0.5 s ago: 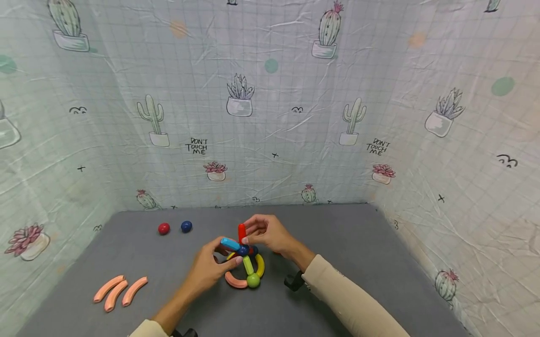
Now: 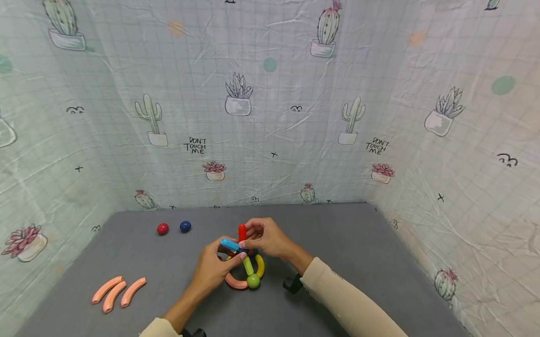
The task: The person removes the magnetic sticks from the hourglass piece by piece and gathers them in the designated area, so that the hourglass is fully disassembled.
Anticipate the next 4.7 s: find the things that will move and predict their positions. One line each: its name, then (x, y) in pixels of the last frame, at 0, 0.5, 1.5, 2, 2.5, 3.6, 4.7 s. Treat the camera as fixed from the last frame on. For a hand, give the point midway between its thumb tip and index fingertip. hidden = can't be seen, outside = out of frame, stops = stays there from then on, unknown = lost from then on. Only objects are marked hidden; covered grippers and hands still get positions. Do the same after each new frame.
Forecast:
red magnetic stick: (242, 235) (261, 224) (345, 258) (350, 265) hidden (350, 266) (350, 266)
light blue magnetic stick: (229, 244) (229, 244) (229, 244) (229, 244) (229, 244) (230, 244) (246, 226)
right hand: (237, 240) (257, 229) (346, 268) (352, 271) (319, 254) (228, 246) (243, 230)

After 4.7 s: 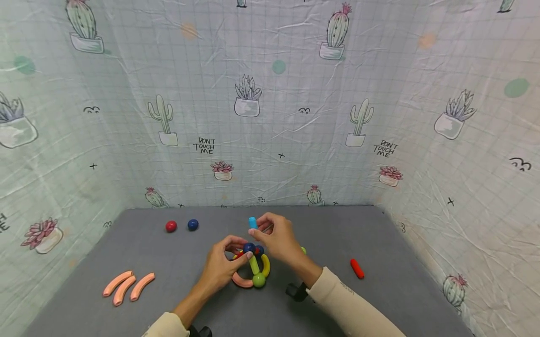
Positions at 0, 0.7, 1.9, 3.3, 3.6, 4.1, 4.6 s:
light blue magnetic stick: (253, 225) (313, 234) hidden (362, 263) stops
lime green ball: (303, 250) (303, 250) (303, 250) (292, 252) (283, 254) stops
left hand: (248, 249) (248, 250) (249, 250) (248, 249) (249, 248) (252, 244) (275, 245)
right hand: (251, 229) (312, 240) (354, 256) (290, 251) (286, 247) (280, 253) (284, 254)

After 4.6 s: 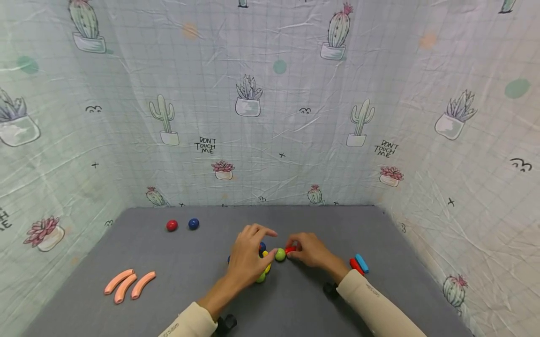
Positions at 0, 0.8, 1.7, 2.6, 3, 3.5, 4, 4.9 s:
red magnetic stick: (290, 249) (307, 251) (310, 253) (324, 257) (333, 260) (340, 264) stops
lime green ball: (280, 255) (295, 253) (297, 253) (244, 211) (217, 217) (188, 225) (180, 234) (181, 235)
left hand: (276, 245) (294, 249) (298, 253) (245, 211) (215, 215) (186, 225) (179, 233) (202, 224)
right hand: (285, 254) (300, 255) (309, 257) (325, 262) (334, 265) (340, 268) (340, 267) (308, 244)

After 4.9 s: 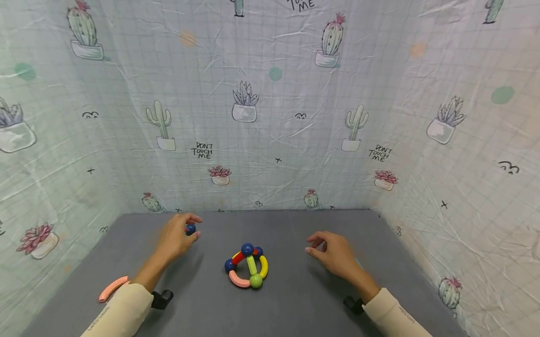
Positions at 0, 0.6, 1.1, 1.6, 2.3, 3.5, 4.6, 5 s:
dark blue ball: (247, 249) (247, 249) (247, 248) (246, 249) (245, 249) (224, 244) (171, 237) (170, 237)
left hand: (199, 229) (247, 248) (247, 252) (245, 253) (246, 251) (223, 245) (169, 239) (167, 238)
right hand: (305, 248) (253, 250) (247, 253) (245, 255) stops

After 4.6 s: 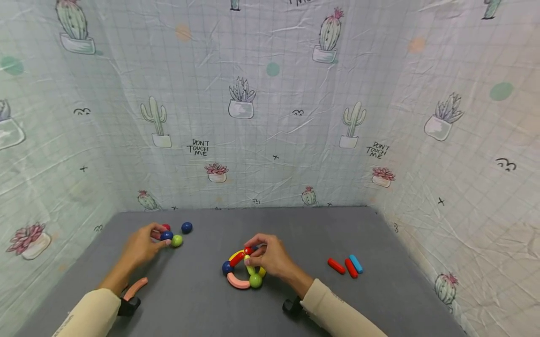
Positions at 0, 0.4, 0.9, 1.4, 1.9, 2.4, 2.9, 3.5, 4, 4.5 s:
left hand: (166, 238) (164, 237) (173, 232) (225, 256) (232, 266) (231, 263) (228, 264) (231, 264) (231, 264) (232, 269)

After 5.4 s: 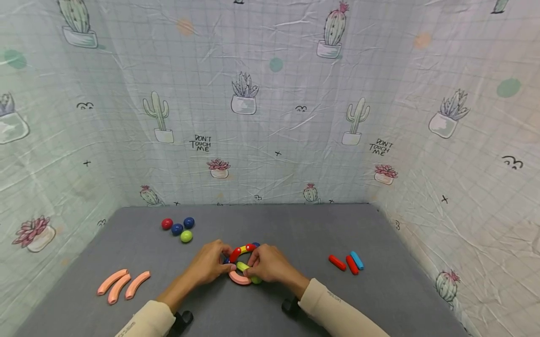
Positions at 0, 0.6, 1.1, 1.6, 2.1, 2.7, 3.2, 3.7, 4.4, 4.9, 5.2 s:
lime green magnetic stick: (244, 268) (251, 264) (256, 257) (296, 249) (336, 247) (335, 251) (340, 255) stops
red magnetic stick: (251, 247) (251, 247) (251, 247) (251, 247) (251, 247) (251, 247) (251, 247) (251, 248) (252, 243) (256, 237) (263, 236)
right hand: (244, 274) (248, 274) (254, 266) (295, 258) (335, 254) (330, 250) (280, 248) (250, 249) (248, 249) (252, 244) (260, 242)

